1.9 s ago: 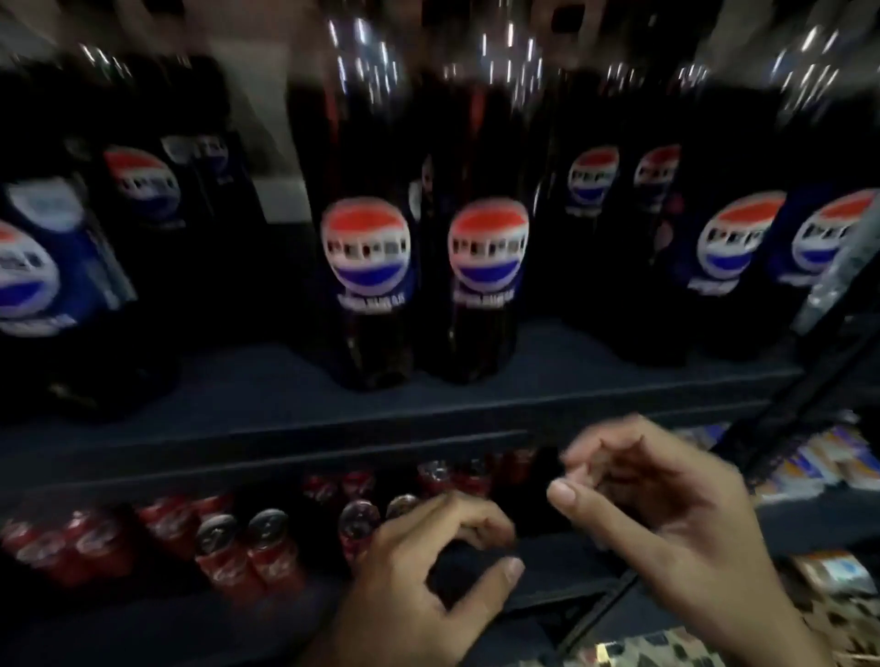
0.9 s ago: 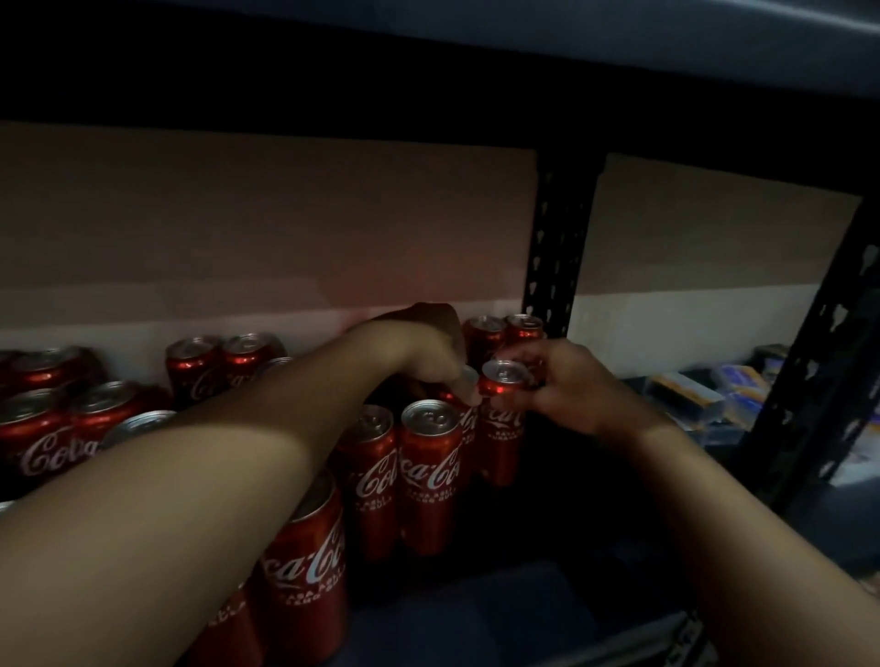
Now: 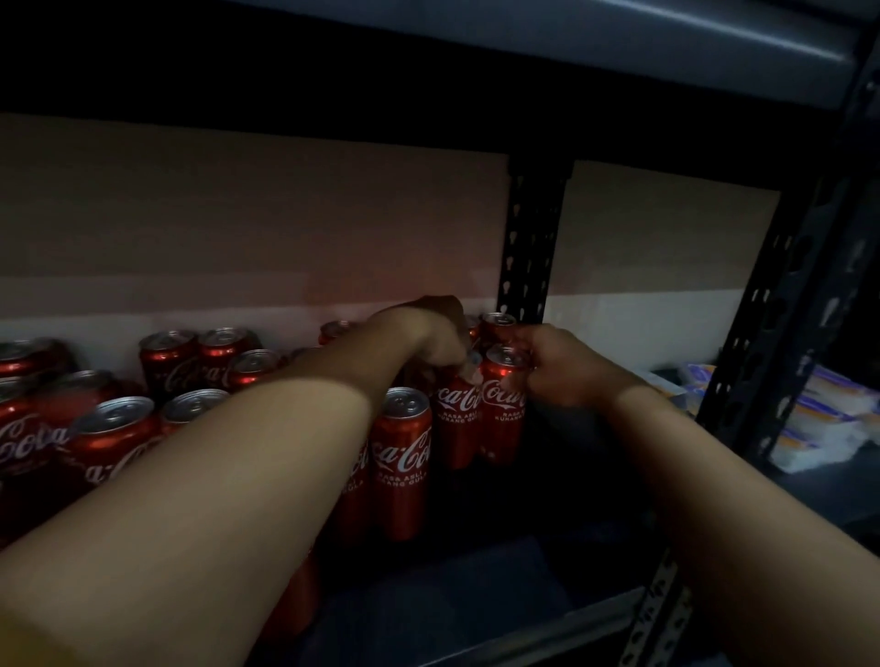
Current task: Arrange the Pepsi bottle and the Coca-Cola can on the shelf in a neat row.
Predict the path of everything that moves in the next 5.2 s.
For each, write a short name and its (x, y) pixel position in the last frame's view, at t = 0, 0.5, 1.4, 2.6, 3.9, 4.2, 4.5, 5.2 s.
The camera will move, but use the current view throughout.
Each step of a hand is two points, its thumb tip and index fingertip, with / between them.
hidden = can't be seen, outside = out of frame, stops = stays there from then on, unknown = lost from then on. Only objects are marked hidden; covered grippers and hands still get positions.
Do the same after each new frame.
red Coca-Cola can: (458, 413) (478, 408) (495, 408) (496, 410) (609, 432) stops
red Coca-Cola can: (503, 403) (519, 399) (532, 400) (532, 404) (545, 365) stops
red Coca-Cola can: (352, 495) hidden hidden hidden (370, 466) (431, 480) (499, 488) (548, 494)
red Coca-Cola can: (403, 462) (403, 462) (403, 462) (403, 462) (425, 458) (488, 467) (559, 482) (617, 495)
left hand: (481, 378)/(466, 367) (504, 376)/(483, 358) (518, 373)/(496, 359) (518, 362)/(494, 358) (390, 439)/(383, 403) (464, 447)/(448, 417) (553, 456)/(522, 422) (612, 490)/(566, 417)
right hand: (502, 382)/(483, 336) (531, 375)/(521, 327) (540, 373)/(539, 321) (527, 355)/(547, 322) (409, 425)/(405, 376) (483, 442)/(473, 377) (571, 451)/(549, 404) (643, 451)/(615, 417)

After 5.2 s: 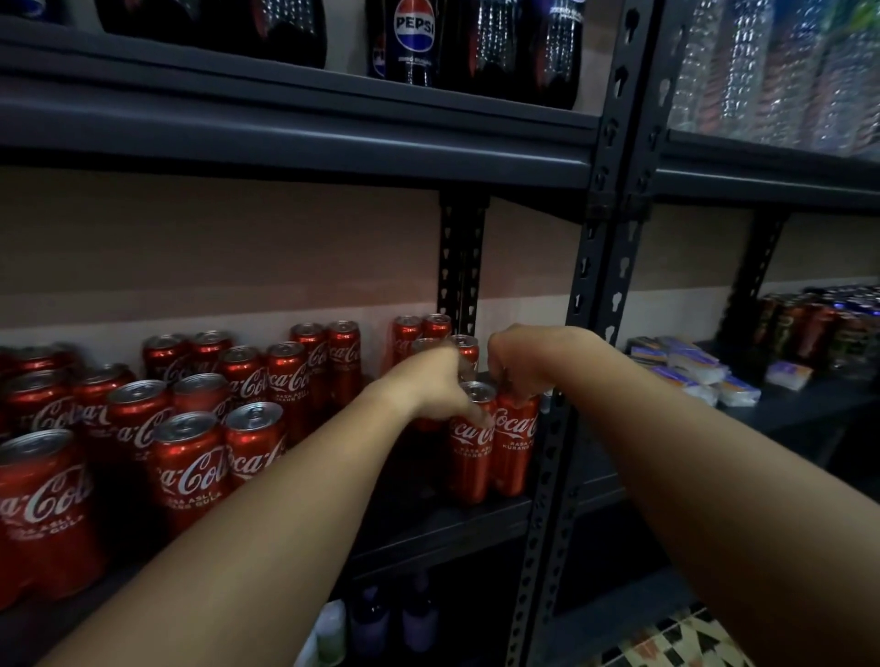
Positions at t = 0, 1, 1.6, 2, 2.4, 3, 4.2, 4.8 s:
red Coca-Cola can: (470, 447) (476, 447) (483, 451) (486, 450) (486, 449) (488, 449) (487, 446) (464, 459)
red Coca-Cola can: (514, 440) (516, 435) (522, 435) (524, 433) (522, 430) (524, 431) (523, 436) (489, 445)
left hand: (494, 426)/(473, 384) (530, 388)/(516, 380) (535, 392)/(519, 381) (536, 384)/(523, 379) (514, 380)/(518, 388) (515, 375)/(517, 382) (522, 454)/(506, 394) (399, 423)/(391, 367)
right hand: (514, 398)/(500, 379) (516, 452)/(535, 436) (520, 443)/(531, 431) (520, 442)/(536, 422) (514, 424)/(536, 387) (516, 422)/(537, 387) (532, 408)/(525, 388) (418, 387)/(423, 366)

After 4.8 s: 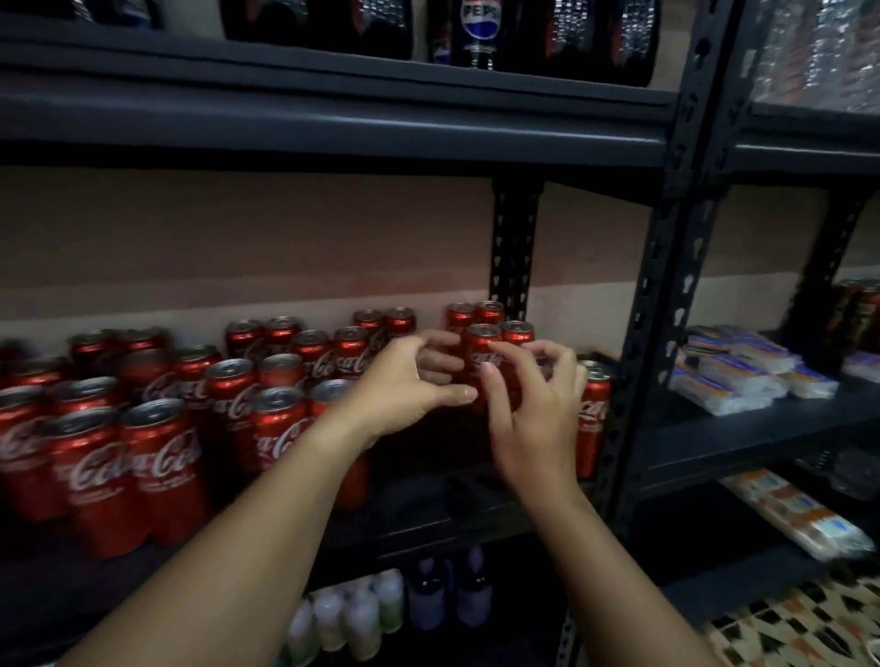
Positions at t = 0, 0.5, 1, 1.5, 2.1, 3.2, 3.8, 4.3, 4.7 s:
red Coca-Cola can: (280, 424) (280, 457) (315, 456) (391, 452) stops
red Coca-Cola can: (337, 440) (337, 446) (370, 445) (442, 440) stops
red Coca-Cola can: (312, 355) (312, 355) (312, 355) (312, 355) (312, 355) hidden (321, 375) (347, 381) (385, 371)
red Coca-Cola can: (351, 352) (351, 352) (351, 352) (351, 352) (351, 352) hidden (352, 370) (382, 370) (419, 364)
left hand: (471, 400)/(461, 347) (300, 419)/(301, 376) (330, 416)/(325, 371) (411, 416)/(397, 369) (415, 439)/(401, 370) (360, 373)/(361, 340) (329, 347)/(319, 332) (351, 360)/(344, 344) (392, 360)/(386, 346)
right hand: (490, 366)/(495, 346) (311, 409)/(332, 358) (355, 408)/(372, 352) (425, 406)/(439, 352) (458, 382)/(449, 360) (402, 343)/(412, 337) (337, 345)/(352, 327) (373, 344)/(379, 334) (410, 343)/(413, 328)

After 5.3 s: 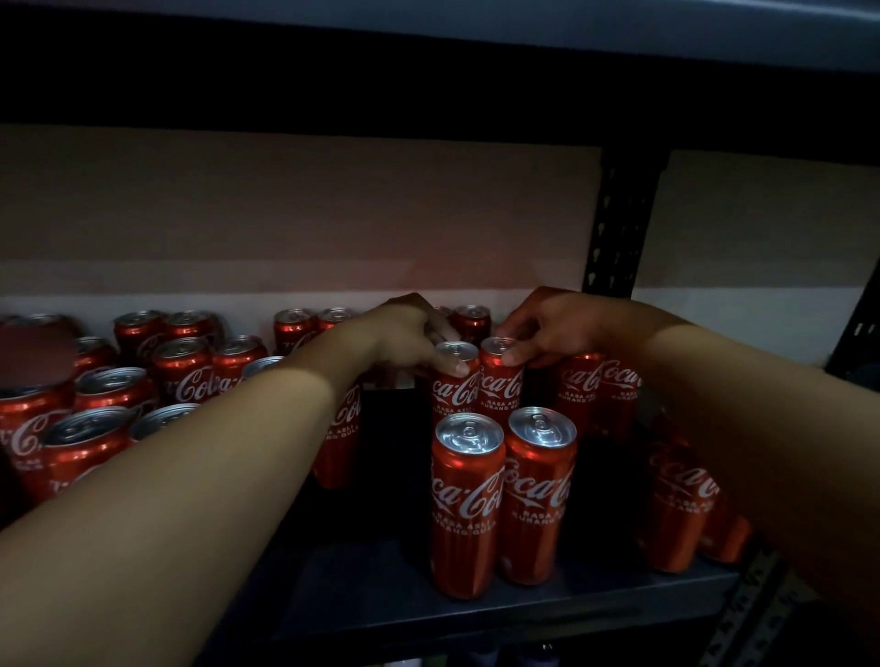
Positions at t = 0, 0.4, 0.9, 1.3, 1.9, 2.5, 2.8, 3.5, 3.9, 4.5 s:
red Coca-Cola can: (579, 389) (579, 389) (579, 389) (579, 389) (579, 389) (593, 393) (602, 398) (603, 400) (600, 379) (600, 379)
red Coca-Cola can: (619, 392) (619, 392) (619, 392) (619, 392) (619, 392) (640, 386) (649, 386) (657, 384) (654, 379) (649, 371)
left hand: (461, 368)/(461, 349) (458, 369)/(464, 350) (453, 370)/(460, 346) (455, 370)/(458, 346) (529, 331)/(512, 302) (602, 354)/(576, 328) (616, 361)/(594, 333) (619, 361)/(596, 334) (550, 369)/(543, 363) (490, 487)/(491, 425)
right hand: (505, 360)/(495, 343) (498, 365)/(494, 343) (496, 366)/(492, 343) (496, 366)/(490, 345) (569, 315)/(564, 312) (612, 347)/(618, 343) (628, 352)/(626, 339) (631, 345)/(626, 323) (554, 360)/(543, 353) (548, 460)/(527, 410)

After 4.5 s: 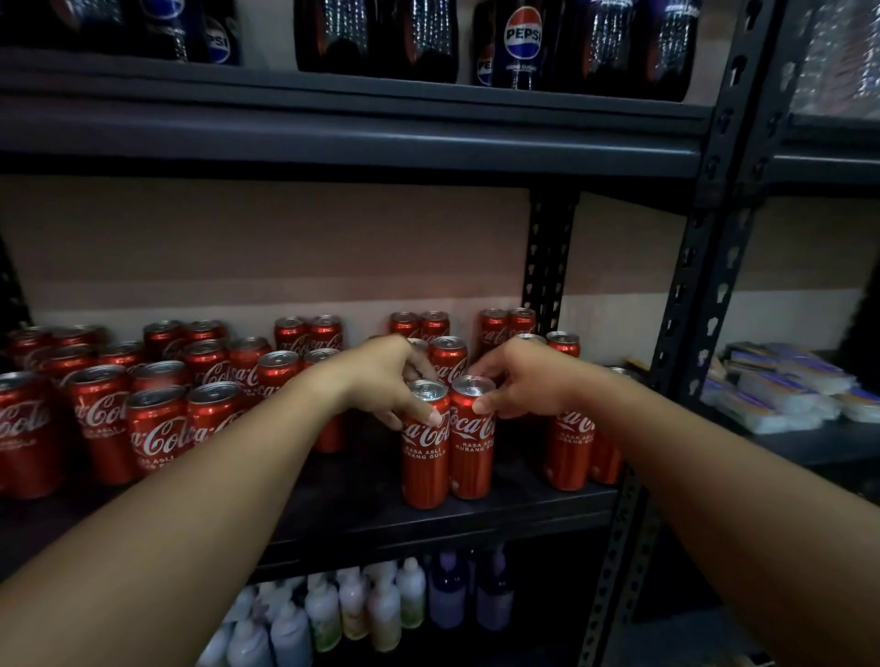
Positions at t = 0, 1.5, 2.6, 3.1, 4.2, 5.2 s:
red Coca-Cola can: (472, 437) (443, 439) stops
red Coca-Cola can: (158, 429) (158, 429) (176, 456) (238, 460) (257, 464) (257, 464)
red Coca-Cola can: (216, 410) (216, 410) (229, 450) (289, 455) (310, 457) (310, 457)
left hand: (436, 424)/(440, 388) (376, 392)/(374, 354) (180, 423)/(184, 372) (240, 429)/(245, 377) (214, 347)/(226, 344) (204, 364)/(196, 338)
right hand: (476, 407)/(465, 379) (403, 363)/(416, 345) (199, 429)/(225, 377) (266, 436)/(281, 391) (291, 353)/(301, 352) (221, 364)/(233, 340)

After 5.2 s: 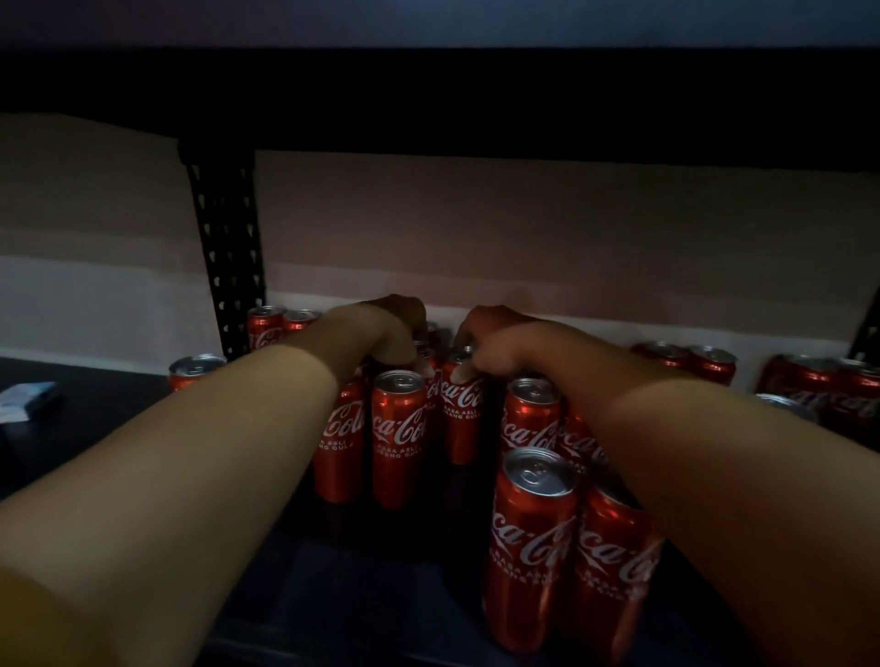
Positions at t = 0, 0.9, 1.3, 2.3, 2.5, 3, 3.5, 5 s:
red Coca-Cola can: (531, 417) (531, 417) (536, 418) (535, 412) (537, 412) (544, 414) (495, 439) (495, 439)
red Coca-Cola can: (584, 440) (584, 440) (597, 423) (582, 416) (580, 416) (582, 416) hidden (565, 417)
red Coca-Cola can: (340, 443) (340, 443) (340, 443) (340, 443) (340, 443) (340, 443) (302, 457) (82, 659)
red Coca-Cola can: (399, 437) (399, 437) (399, 437) (399, 437) (399, 437) (399, 437) (399, 437) (350, 522)
left hand: (431, 375)/(418, 340) (533, 360)/(524, 346) (550, 418)/(539, 380) (535, 398)/(529, 369) (533, 398)/(526, 370) (504, 385)/(498, 350) (371, 387)/(380, 348) (272, 487)/(295, 420)
right hand: (450, 379)/(459, 349) (546, 361)/(552, 361) (589, 423)/(580, 387) (569, 399)/(566, 367) (567, 399)/(566, 369) (553, 394)/(552, 357) (420, 383)/(428, 351) (317, 492)/(343, 432)

